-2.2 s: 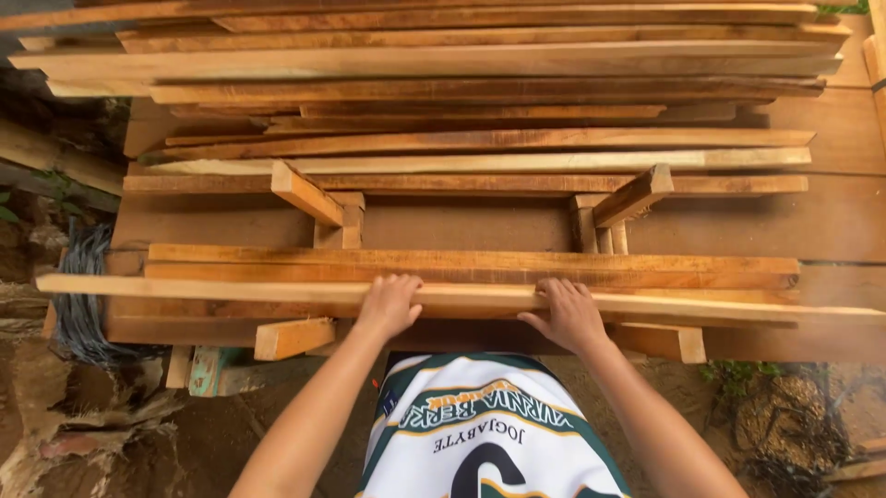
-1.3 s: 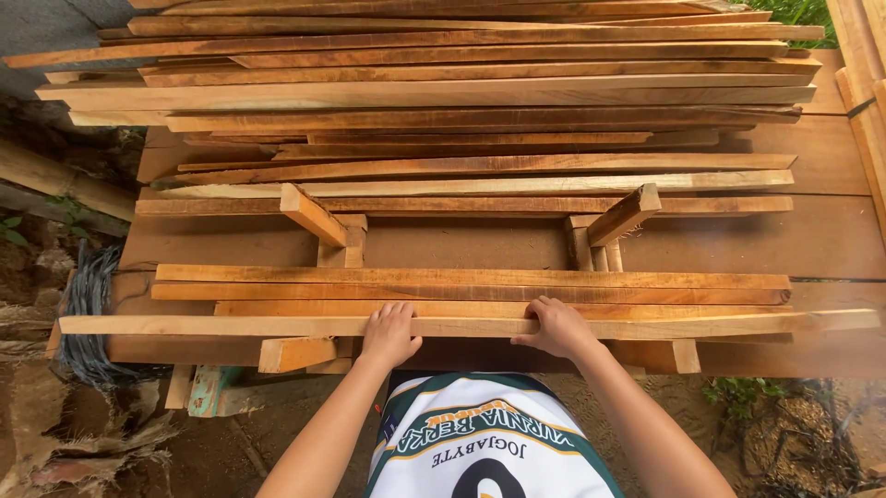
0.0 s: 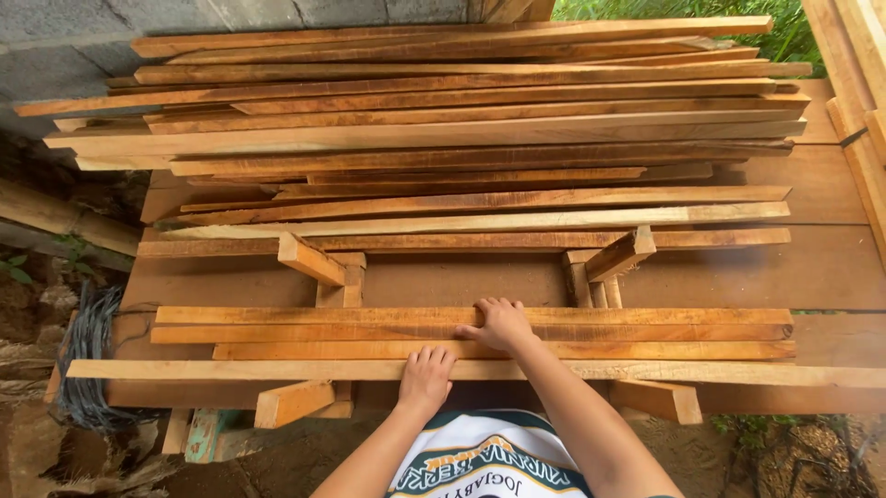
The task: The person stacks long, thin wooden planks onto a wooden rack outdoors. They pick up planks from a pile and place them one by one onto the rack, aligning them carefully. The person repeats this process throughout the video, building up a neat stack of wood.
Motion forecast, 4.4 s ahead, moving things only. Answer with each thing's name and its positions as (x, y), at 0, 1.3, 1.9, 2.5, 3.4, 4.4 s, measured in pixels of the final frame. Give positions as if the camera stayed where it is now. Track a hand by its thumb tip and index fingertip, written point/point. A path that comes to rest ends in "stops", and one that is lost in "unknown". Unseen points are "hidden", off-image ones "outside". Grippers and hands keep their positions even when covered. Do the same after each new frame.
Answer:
yellowish plank with pointed end: (473, 221) (471, 226) (469, 237) (469, 191) (470, 331) (463, 358)
left hand: (446, 379)/(447, 360) (411, 263)/(403, 229) (410, 249)/(406, 239) (425, 209)/(421, 177) (432, 344)/(430, 325) (439, 379)/(430, 354)
right hand: (455, 332)/(479, 308) (489, 250)/(504, 222) (504, 256)/(508, 241) (504, 212)/(508, 184) (492, 344)/(494, 324) (482, 373)/(491, 354)

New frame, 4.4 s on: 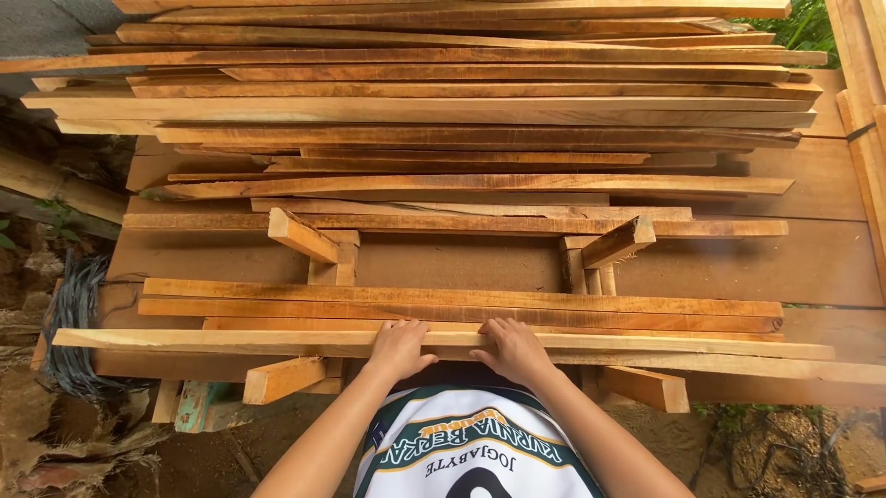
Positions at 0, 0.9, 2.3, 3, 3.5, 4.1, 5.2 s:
yellowish plank with pointed end: (457, 339) (455, 347) (458, 347) (459, 344) (458, 347) (450, 359) (450, 359)
left hand: (433, 360)/(424, 334) (433, 364)/(428, 340) (429, 358)/(430, 338) (430, 356)/(431, 337) (434, 359)/(430, 339) (455, 369)/(429, 340) (422, 147)/(405, 110)
right hand: (476, 355)/(485, 336) (479, 364)/(482, 340) (475, 358)/(481, 341) (467, 312)/(484, 287) (466, 312)/(484, 289) (461, 319)/(495, 305) (494, 148)/(525, 109)

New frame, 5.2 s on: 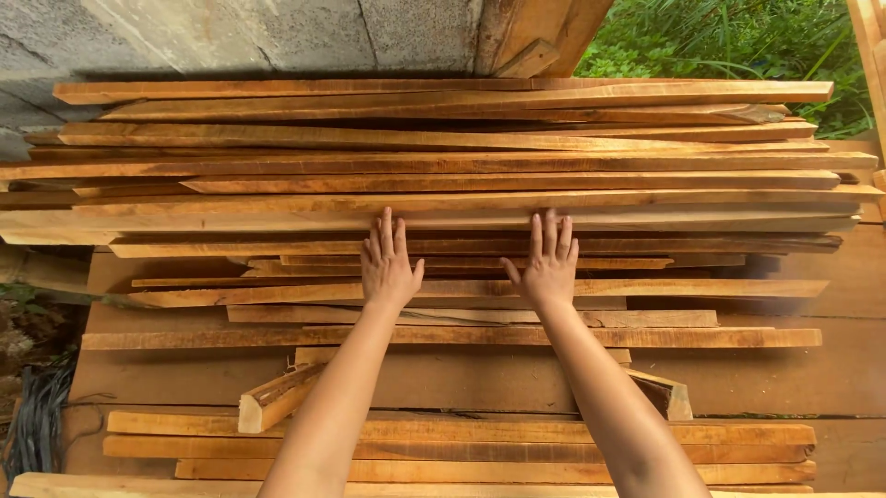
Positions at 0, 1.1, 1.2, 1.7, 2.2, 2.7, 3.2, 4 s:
long pale wooden plank: (429, 224) (425, 295) (423, 305) (426, 324) (476, 332) (458, 378) (434, 440) (459, 474)
orange-brown tapered plank: (473, 205) (484, 223) stops
left hand: (420, 259)/(398, 218) (421, 317)/(404, 286) (423, 325)/(405, 293) (421, 353)/(406, 320) (411, 350)/(407, 326) (414, 420)/(403, 384) (434, 490)/(429, 455) outside/(425, 484)
right hand: (504, 258)/(540, 215) (506, 312)/(521, 283) (505, 319)/(520, 292) (503, 343)/(523, 328) (529, 361)/(530, 335) (570, 449)/(581, 404) (527, 484)/(530, 454) outside/(521, 488)

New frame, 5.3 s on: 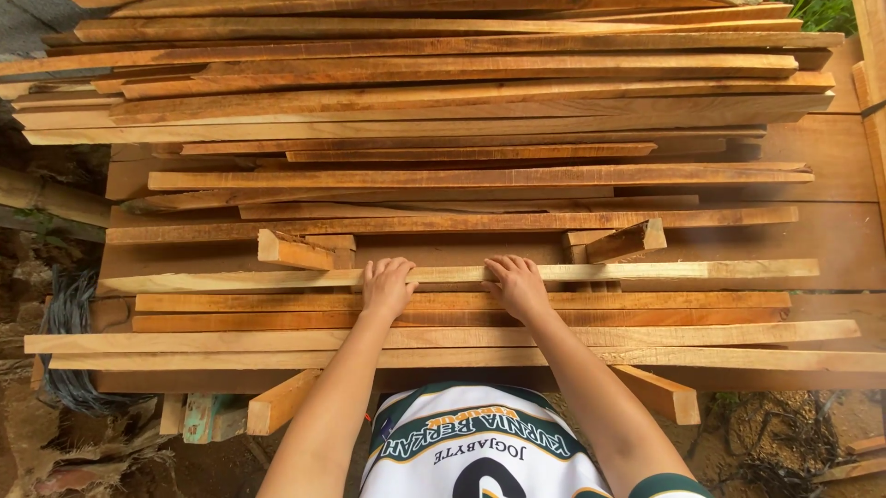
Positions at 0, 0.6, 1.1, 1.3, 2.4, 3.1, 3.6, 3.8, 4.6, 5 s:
orange-brown tapered plank: (473, 95) (473, 95) (473, 95) (473, 95) (473, 95) (473, 95) (473, 95) (473, 95) (473, 95) (469, 119)
left hand: (414, 287)/(412, 268) (430, 354)/(416, 328) (430, 352)/(419, 338) (431, 358)/(421, 329) (427, 369)/(422, 327) (428, 369)/(421, 328) (446, 334)/(424, 327) (436, 300)/(426, 291) (426, 173)/(414, 157) (424, 130)/(399, 98)
right hand: (486, 287)/(485, 263) (489, 351)/(498, 325) (493, 358)/(499, 339) (488, 353)/(490, 330) (482, 371)/(487, 325) (478, 366)/(485, 325) (483, 299)/(495, 268) (488, 284)/(499, 260) (491, 155)/(505, 131) (489, 128)/(507, 86)

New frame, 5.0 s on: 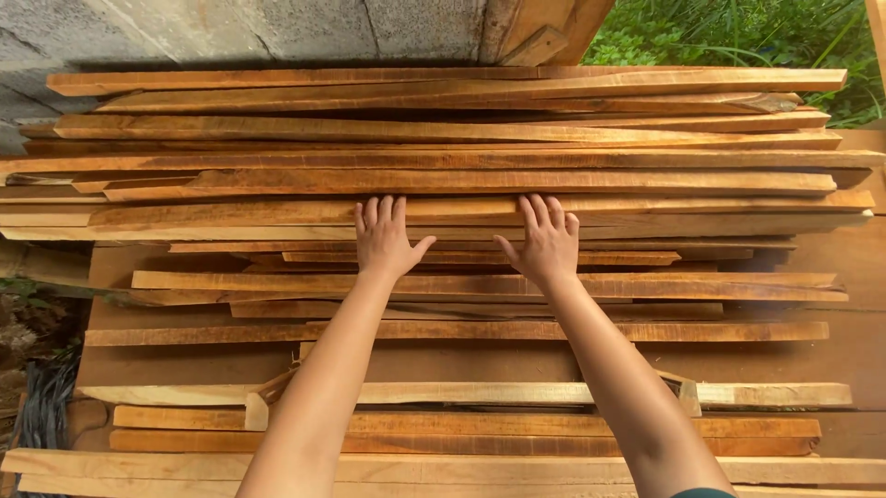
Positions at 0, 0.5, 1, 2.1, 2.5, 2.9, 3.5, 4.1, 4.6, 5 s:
long pale plank with a knot: (436, 232) (437, 233) (435, 237) (436, 250) (439, 252) (451, 282) (477, 349) (475, 420) (471, 477) (480, 487)
orange-brown tapered plank: (478, 210) (496, 276) stops
long pale wooden plank: hidden (436, 218) (436, 218) (434, 233) (435, 232) (445, 248) stops
left hand: (429, 239)/(401, 202) (410, 248)/(395, 216) (406, 253)/(392, 230) (407, 259)/(396, 234) (411, 272)/(401, 245) (415, 305)/(403, 276) (406, 366)/(404, 342) (404, 420)/(408, 407) outside/(430, 465) outside/(426, 480)
right hand: (502, 238)/(523, 198) (508, 242)/(516, 208) (514, 262)/(525, 234) (510, 256)/(508, 238) (501, 272)/(519, 249) (495, 301)/(514, 270) (532, 370)/(538, 350) (566, 440)/(572, 436) outside/(543, 471) outside/(534, 479)

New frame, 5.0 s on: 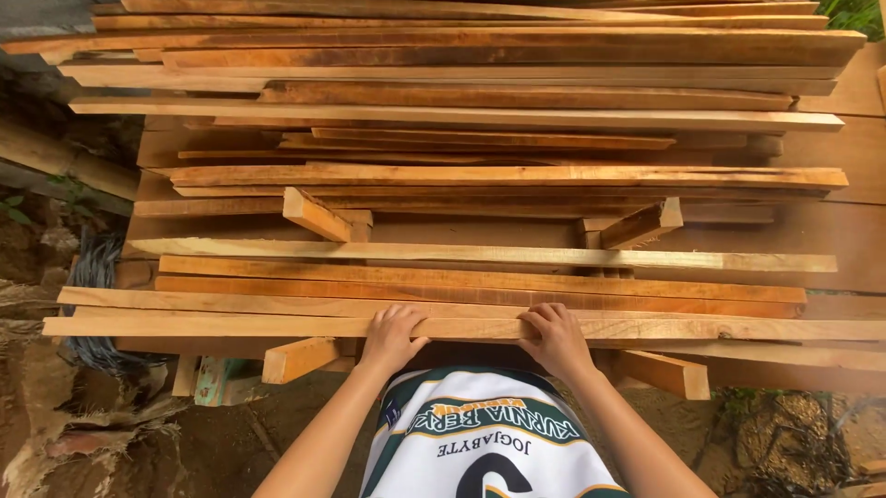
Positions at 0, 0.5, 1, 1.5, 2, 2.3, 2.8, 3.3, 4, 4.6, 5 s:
long pale plank with a knot: (473, 328) (472, 328) (474, 330) (469, 331) (470, 331) (471, 331) (469, 316) (478, 295) stops
left hand: (425, 341)/(426, 317) (425, 341)/(425, 317) (423, 342)/(425, 321) (425, 343)/(429, 320) (432, 343)/(431, 318) (429, 345)/(430, 319) (428, 331)/(432, 308) (437, 306)/(435, 283) (447, 318)/(433, 282) (433, 315)/(424, 285) (441, 317)/(427, 281)
right hand: (519, 344)/(521, 320) (520, 342)/(522, 317) (520, 347)/(524, 324) (517, 351)/(523, 324) (509, 345)/(515, 321) (517, 347)/(516, 323) (520, 333)/(518, 308) (513, 306)/(515, 287) (509, 302)/(513, 286) (502, 303)/(513, 288) (499, 300)/(502, 283)

